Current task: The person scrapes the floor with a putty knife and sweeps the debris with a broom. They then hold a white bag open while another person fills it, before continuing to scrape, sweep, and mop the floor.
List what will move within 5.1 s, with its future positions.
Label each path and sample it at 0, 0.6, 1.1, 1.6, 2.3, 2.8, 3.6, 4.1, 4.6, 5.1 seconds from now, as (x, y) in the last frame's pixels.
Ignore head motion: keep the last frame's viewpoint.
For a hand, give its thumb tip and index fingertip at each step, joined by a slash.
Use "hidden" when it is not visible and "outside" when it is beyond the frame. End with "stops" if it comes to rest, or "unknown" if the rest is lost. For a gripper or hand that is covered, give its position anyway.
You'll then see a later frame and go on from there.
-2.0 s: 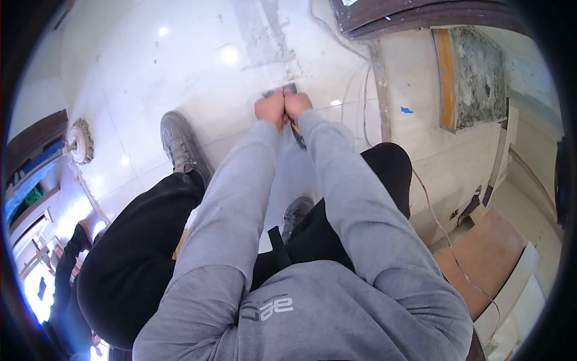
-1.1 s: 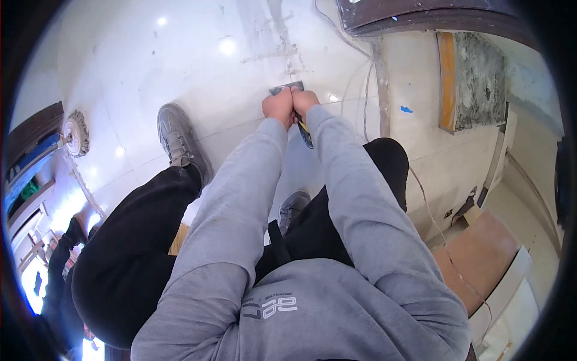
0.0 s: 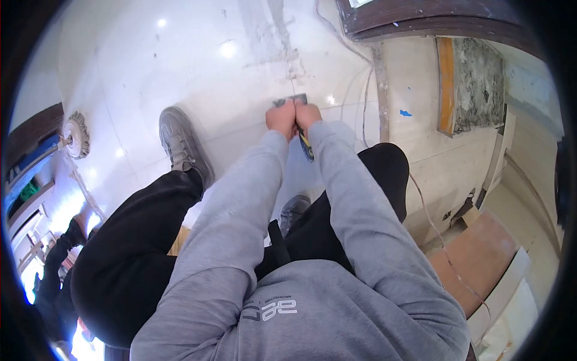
putty knife with black and yellow handle: (298, 125) (299, 124) (299, 110) (293, 120) (311, 116) (324, 90) (338, 67) (356, 86) (344, 54) (324, 113)
left hand: (290, 98)/(291, 111) (289, 94)/(292, 105) (290, 88)/(293, 99) (285, 89)/(287, 99) (301, 92)/(306, 103) (305, 89)/(313, 98) (304, 98)/(309, 105) (290, 91)/(287, 100) (236, 242)/(226, 248) (235, 135)/(223, 131)
right hand: (296, 98)/(295, 112) (297, 92)/(298, 106) (295, 84)/(289, 100) (290, 89)/(288, 102) (307, 96)/(306, 111) (323, 84)/(330, 94) (333, 59)/(346, 66) (355, 74)/(352, 90) (347, 45)/(341, 61) (320, 99)/(320, 117)

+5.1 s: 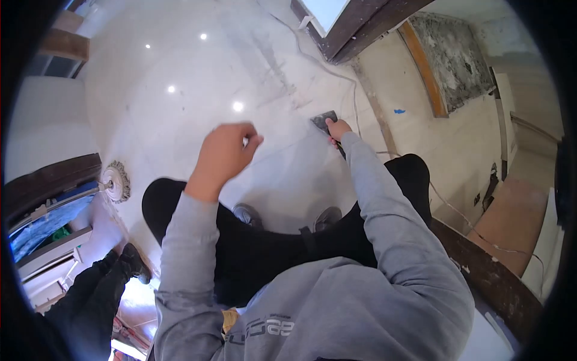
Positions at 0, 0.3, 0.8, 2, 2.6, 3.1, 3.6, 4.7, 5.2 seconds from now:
putty knife with black and yellow handle: (330, 129) (302, 134) (294, 140) (297, 144) (298, 146) (298, 139) (299, 144) (297, 146) (298, 141)
left hand: (261, 138)/(253, 139) (239, 109)/(232, 112) (237, 104)/(233, 113) (282, 123)/(288, 133) (282, 123)/(284, 133) (282, 118)/(288, 127) (281, 123)/(284, 134) stops
right hand: (323, 119)/(328, 134) (293, 125)/(301, 140) (284, 128)/(291, 144) (291, 121)/(294, 132) (290, 120)/(294, 131) (288, 117)/(289, 129) (292, 121)/(295, 132) (290, 118)/(297, 128) (290, 117)/(297, 128)

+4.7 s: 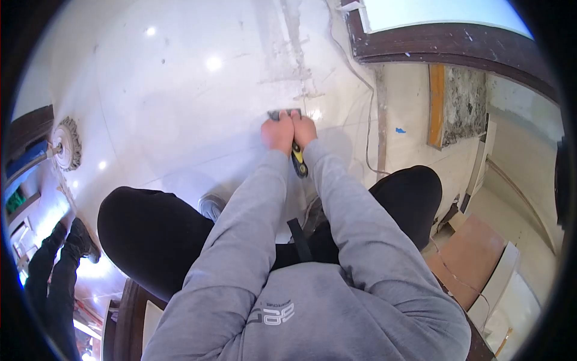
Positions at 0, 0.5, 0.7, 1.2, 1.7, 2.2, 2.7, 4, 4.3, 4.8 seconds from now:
putty knife with black and yellow handle: (293, 142) (294, 135) (295, 128) (295, 141) (294, 127) (295, 132) (293, 124) (303, 131) (300, 132) (299, 123)
left hand: (284, 108)/(278, 117) (283, 108)/(279, 119) (284, 101)/(279, 113) (282, 108)/(277, 119) (284, 99)/(280, 110) (282, 101)/(277, 112) (281, 97)/(278, 107) (289, 111)/(292, 123) (285, 108)/(289, 120) (289, 106)/(295, 123)
right hand: (294, 107)/(295, 118) (294, 106)/(295, 118) (294, 98)/(293, 111) (293, 102)/(296, 115) (294, 96)/(292, 110) (293, 99)/(295, 112) (291, 95)/(293, 107) (296, 113)/(300, 134) (298, 109)/(300, 128) (295, 107)/(294, 130)

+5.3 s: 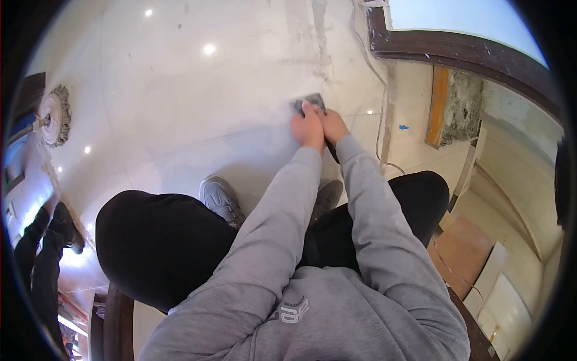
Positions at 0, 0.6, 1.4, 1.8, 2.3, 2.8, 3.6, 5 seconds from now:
putty knife with black and yellow handle: (319, 122) (298, 128) (289, 153) (285, 151) (285, 161) (327, 142) (332, 112) (329, 102)
left hand: (305, 102)/(307, 116) (282, 108)/(293, 120) (395, 85)/(375, 58) (382, 86)/(372, 72) (385, 93)/(379, 84) (403, 118)/(400, 114) (326, 107)/(323, 114) (320, 94)/(319, 103)
right hand: (313, 104)/(317, 120) (293, 111)/(303, 121) (283, 140)/(290, 150) (280, 138)/(283, 151) (282, 148)/(281, 163) (327, 127)/(336, 137) (331, 117)/(341, 102) (335, 99)/(333, 89)

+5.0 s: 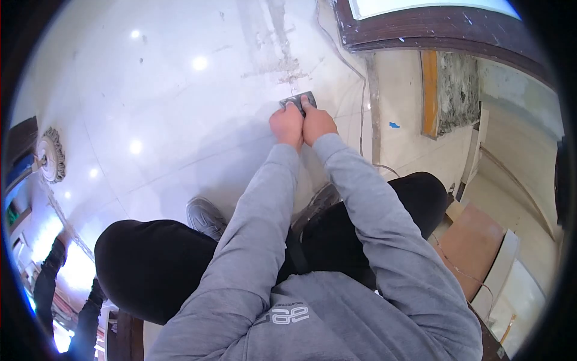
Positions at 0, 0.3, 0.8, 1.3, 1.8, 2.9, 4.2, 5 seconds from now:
putty knife with black and yellow handle: (301, 109) (301, 111) (296, 108) (290, 108) (289, 103) (295, 118) (291, 120) (291, 111)
left hand: (290, 102)/(292, 111) (291, 103)/(292, 109) (285, 102)/(290, 109) (278, 100)/(282, 109) (276, 94)/(280, 102) (287, 99)/(294, 110) (280, 94)/(288, 103) (282, 91)/(289, 101)
right hand: (306, 105)/(304, 94) (305, 104)/(305, 102) (302, 105)/(301, 99) (296, 108)/(294, 97) (290, 103)/(294, 90) (294, 100)/(294, 121) (288, 89)/(289, 108) (288, 89)/(287, 112)

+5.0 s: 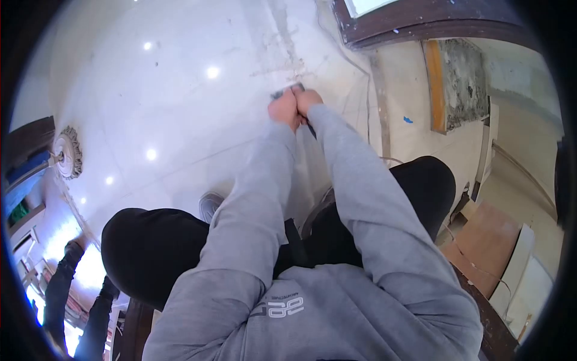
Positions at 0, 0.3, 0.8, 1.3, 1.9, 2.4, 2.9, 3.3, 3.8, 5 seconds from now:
putty knife with black and yellow handle: (298, 108) (306, 117) (302, 117) (308, 128) (307, 121) (308, 117) (308, 117) (334, 100) (447, 53) (411, 30)
left hand: (288, 89)/(296, 99) (298, 97)/(303, 106) (295, 95)/(300, 103) (294, 105)/(303, 110) (294, 97)/(297, 105) (293, 92)/(296, 105) (292, 99)/(292, 107) (333, 105)/(329, 111) (448, 67)/(437, 46) (387, 53)/(381, 40)
right hand: (295, 88)/(295, 109) (303, 93)/(308, 109) (299, 90)/(303, 101) (302, 102)/(306, 114) (301, 93)/(302, 107) (304, 88)/(308, 101) (302, 89)/(308, 96) unknown

